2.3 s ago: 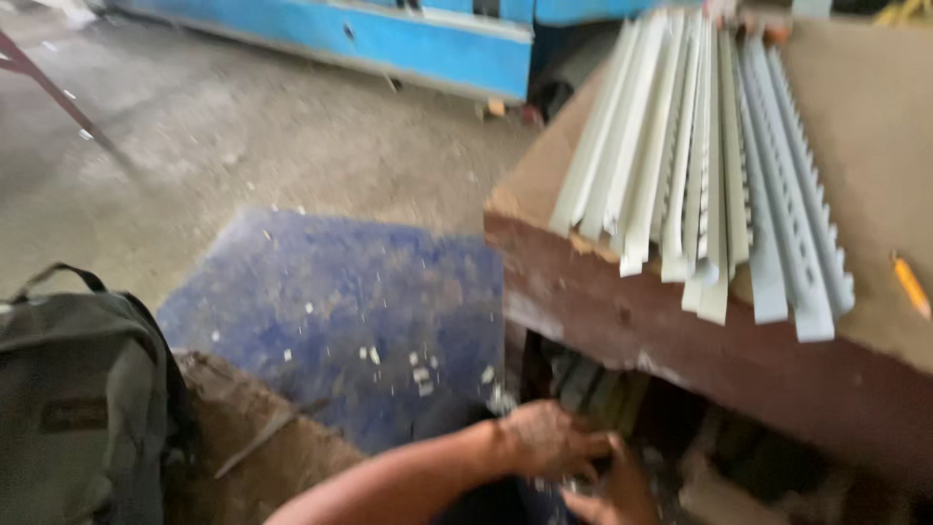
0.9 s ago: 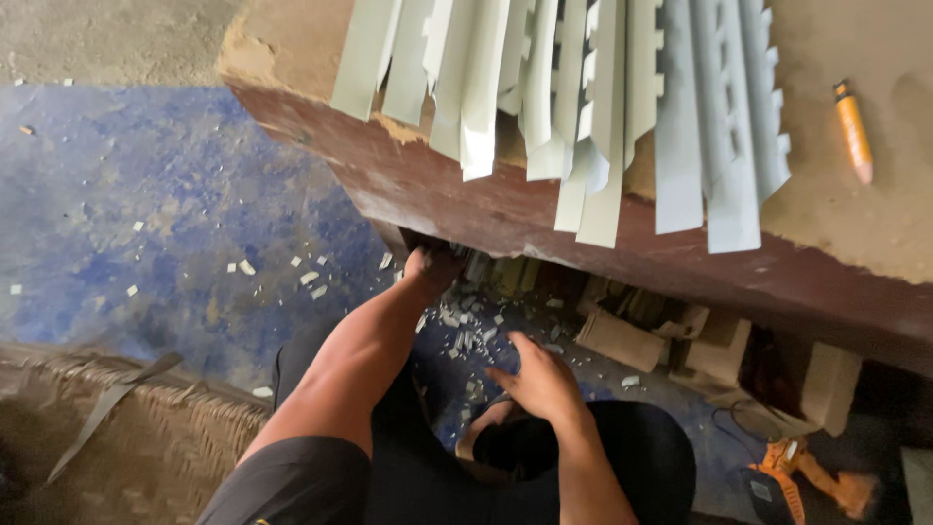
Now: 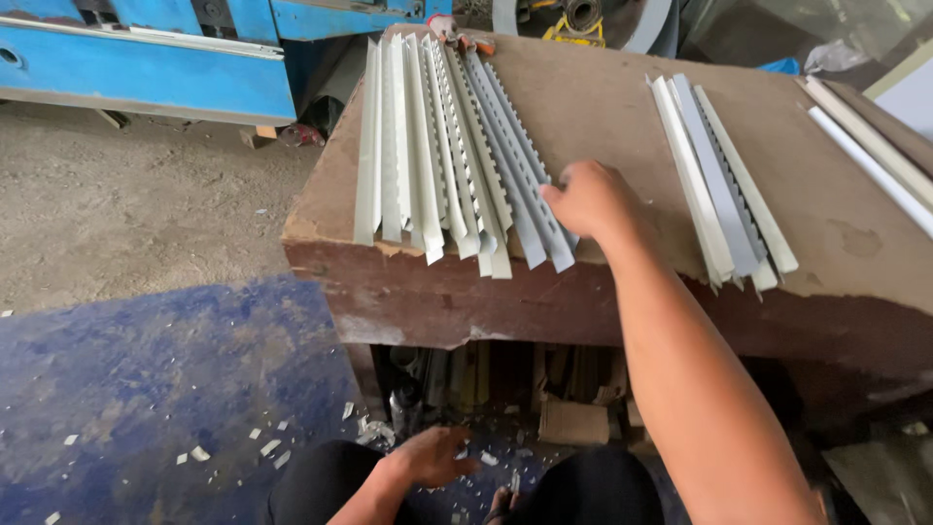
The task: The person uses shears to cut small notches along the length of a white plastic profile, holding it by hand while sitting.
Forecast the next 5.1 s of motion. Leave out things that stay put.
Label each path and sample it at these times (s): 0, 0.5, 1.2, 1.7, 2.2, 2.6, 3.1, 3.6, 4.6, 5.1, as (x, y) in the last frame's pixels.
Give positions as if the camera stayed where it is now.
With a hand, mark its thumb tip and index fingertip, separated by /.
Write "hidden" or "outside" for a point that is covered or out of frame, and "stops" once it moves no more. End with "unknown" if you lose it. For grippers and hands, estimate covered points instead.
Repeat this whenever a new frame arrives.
white notched plastic profile: (522, 157) (556, 123) outside outside outside outside outside outside outside outside
shears with orange and dark handles: hidden hidden hidden hidden hidden hidden (703, 419) (629, 521) outside outside
left hand: (472, 468)/(465, 435) (456, 439)/(448, 421) outside outside (665, 514)/(671, 491) (620, 451)/(628, 434) (588, 421)/(596, 402) outside/(471, 503) (411, 474)/(407, 459) (420, 494)/(418, 476)
right hand: (544, 188)/(568, 184) (587, 161)/(602, 163) outside outside (680, 422)/(687, 425) (636, 432)/(650, 437) (701, 403)/(711, 411) outside/(599, 520) outside outside

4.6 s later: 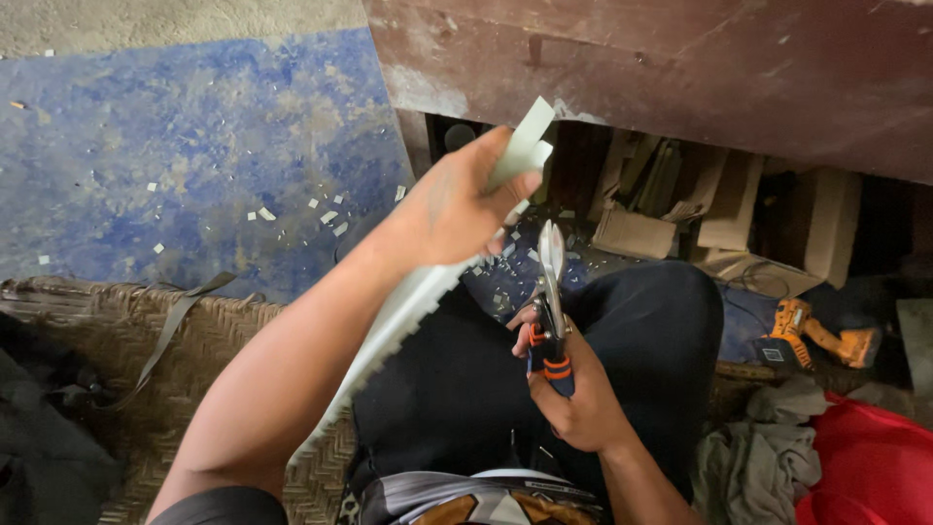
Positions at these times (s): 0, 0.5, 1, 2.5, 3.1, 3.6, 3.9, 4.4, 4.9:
white notched plastic profile: (418, 299) (423, 310) (428, 307) (399, 306) (393, 307) (407, 295) (456, 289) (460, 287) (455, 306)
shears with orange and dark handles: (550, 309) (545, 309) (545, 308) (588, 333) (602, 330) (608, 317) (626, 320) (563, 325) (554, 319)
left hand: (540, 178)/(528, 172) (557, 189)/(544, 184) (553, 192)/(544, 177) (555, 247)/(545, 248) (564, 256)/(553, 242) (561, 237)/(561, 229) (556, 224)/(557, 208) (544, 232)/(551, 225) (553, 219)/(546, 228)
right hand: (535, 379)/(522, 330) (531, 377)/(519, 325) (530, 370)/(523, 331) (606, 381)/(583, 339) (622, 370)/(599, 326) (634, 364)/(621, 339) (620, 384)/(604, 345) (548, 387)/(541, 342) (537, 380)/(530, 335)

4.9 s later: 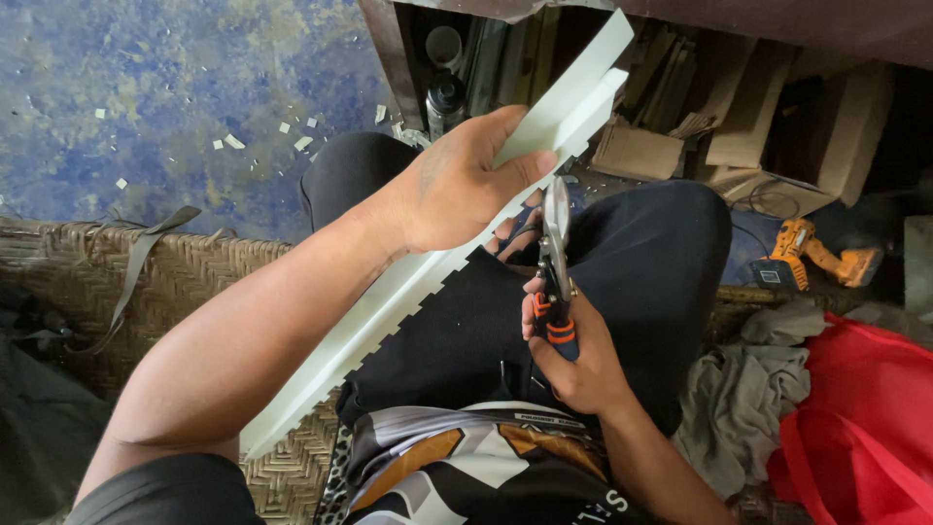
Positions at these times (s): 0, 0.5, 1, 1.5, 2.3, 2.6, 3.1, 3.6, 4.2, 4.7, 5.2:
white notched plastic profile: (437, 262) (438, 260) (436, 259) (420, 264) (386, 265) (382, 263) (396, 264) (455, 228) (443, 257) stops
shears with orange and dark handles: (555, 274) (555, 273) (564, 271) (585, 300) (593, 297) (594, 296) (592, 299) (610, 278) (541, 282) (540, 281) (540, 275)
left hand: (558, 156)/(549, 168) (556, 160)/(554, 160) (554, 159)/(554, 160) (547, 209)/(543, 208) (544, 221)/(537, 224) (541, 223)/(536, 224) (543, 222)/(534, 224) (527, 182)/(532, 186) (551, 155)/(530, 176) (551, 149)/(523, 183) (551, 148)/(528, 180)
right hand: (533, 340)/(527, 291) (534, 338)/(528, 296) (541, 343)/(536, 300) (598, 354)/(578, 303) (613, 340)/(594, 288) (618, 338)/(597, 291) (620, 341)/(599, 300) (589, 353)/(579, 305) (524, 352)/(515, 303) (522, 350)/(514, 305) (524, 339)/(518, 312)

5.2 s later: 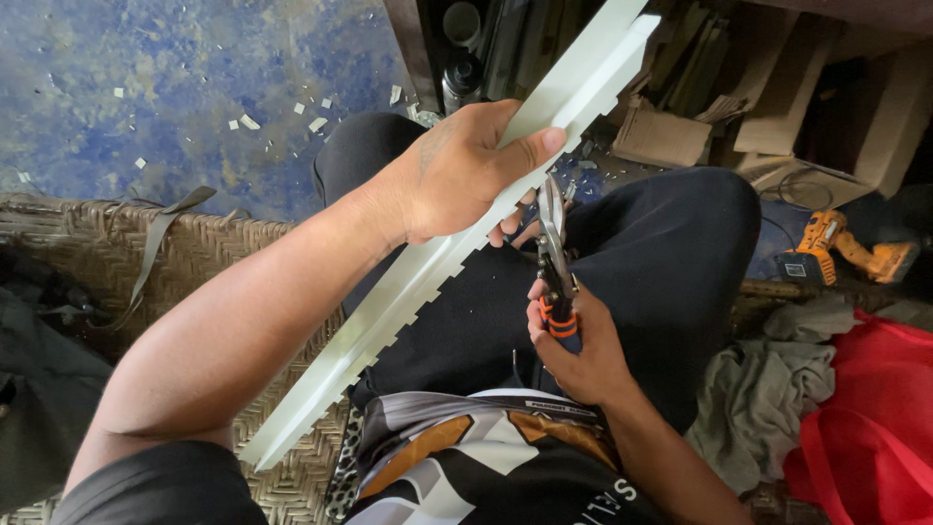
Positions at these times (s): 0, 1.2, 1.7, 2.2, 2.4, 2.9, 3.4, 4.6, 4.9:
white notched plastic profile: (455, 245) (426, 253) (425, 253) (426, 255) (447, 245) (494, 182) (480, 206) stops
shears with orange and dark handles: (554, 265) (601, 283) (603, 282) (609, 279) (619, 278) (647, 272) (557, 260) (551, 259) (564, 276)
left hand: (565, 132)/(541, 167) (566, 200)/(540, 199) (567, 199)/(545, 199) (560, 206)/(545, 208) (560, 196)/(531, 190) (538, 184)/(545, 186) (547, 140)/(535, 155) (545, 129)/(532, 162) (546, 144)/(534, 179)
right hand: (536, 331)/(531, 303) (631, 329)/(611, 273) (637, 330)/(616, 265) (641, 318)/(616, 270) (652, 322)/(625, 272) (619, 348)/(610, 297) (542, 335)/(532, 284) (534, 329)/(526, 294) (569, 340)/(550, 289)

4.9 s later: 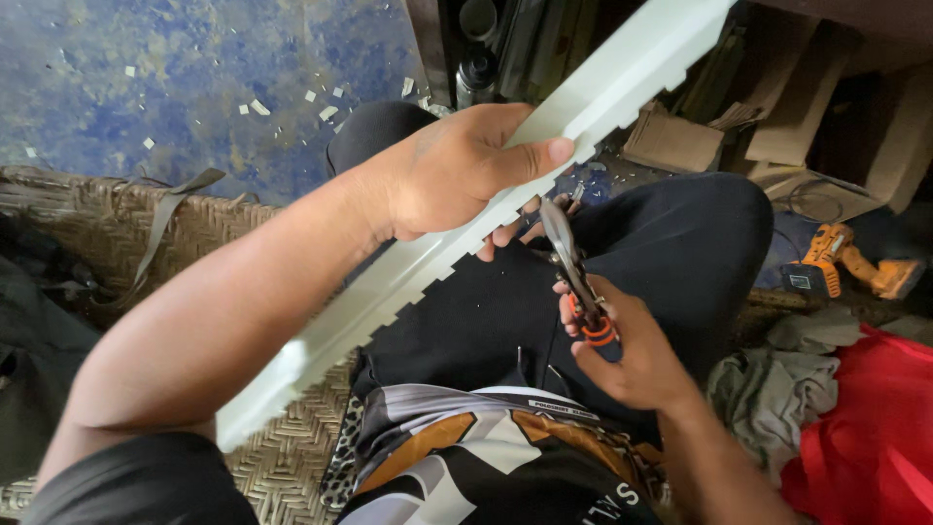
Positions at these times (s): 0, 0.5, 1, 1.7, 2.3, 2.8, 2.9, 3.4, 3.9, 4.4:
white notched plastic profile: (496, 209) (483, 231) (476, 242) (520, 174) (507, 201) (501, 205) (501, 205) (500, 204) (503, 216) (503, 223)
shears with orange and dark handles: (574, 280) (602, 282) (612, 283) (638, 280) (564, 267) (564, 267) (564, 267) (571, 266) (591, 289) (606, 289)
left hand: (570, 147)/(553, 181) (570, 189)/(546, 204) (579, 206)/(550, 202) (561, 158)/(560, 148) (567, 142)/(552, 167) (565, 134)/(548, 164) (566, 133)/(552, 164) (565, 131)/(556, 156) (568, 181)/(555, 195) (563, 201)/(540, 203)
right hand: (577, 345)/(560, 292) (628, 330)/(605, 276) (647, 326)/(625, 269) (621, 351)/(609, 304) (547, 338)/(536, 285) (548, 337)/(536, 289) (547, 337)/(536, 289) (555, 334)/(544, 291) (608, 346)/(587, 292) (635, 336)/(614, 280)

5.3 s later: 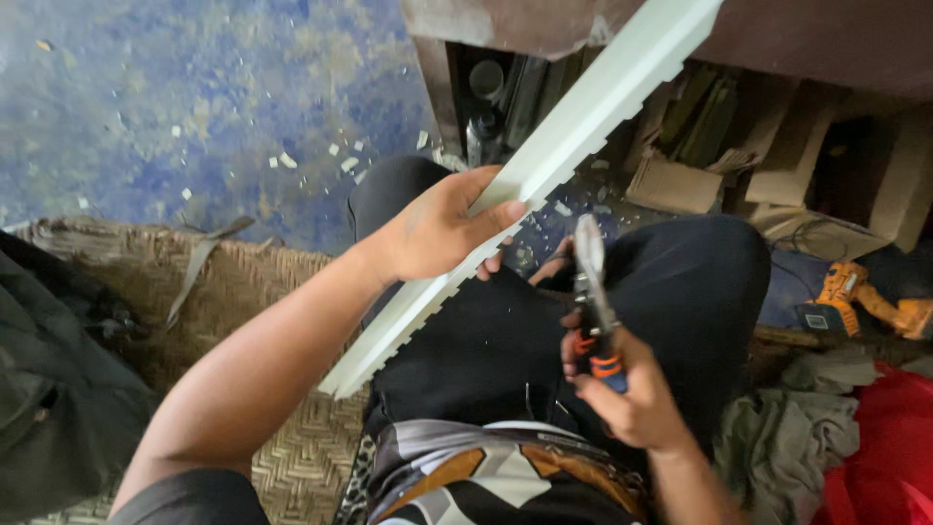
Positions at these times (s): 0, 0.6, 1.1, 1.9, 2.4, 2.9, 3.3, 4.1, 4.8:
white notched plastic profile: (510, 193) (503, 228) (506, 240) (500, 248) (512, 246) (515, 252) (525, 245) (530, 242) (535, 236)
shears with orange and dark handles: (593, 309) (544, 323) (554, 321) (566, 310) (586, 331) (593, 327) (616, 335) (623, 322) (620, 319)
left hand: (525, 207)/(532, 204) (538, 197)/(543, 211) (538, 200)/(544, 208) (533, 197)/(539, 210) (548, 230)/(541, 243) (549, 238)/(540, 244) (552, 251)/(551, 243) (566, 243)/(551, 235) (563, 235)/(559, 224)
right hand: (580, 383)/(569, 332) (530, 389)/(518, 330) (545, 388)/(528, 334) (549, 374)/(539, 335) (601, 382)/(581, 339) (614, 383)/(589, 333) (650, 383)/(627, 316) (646, 368)/(630, 313) (642, 373)/(622, 306)

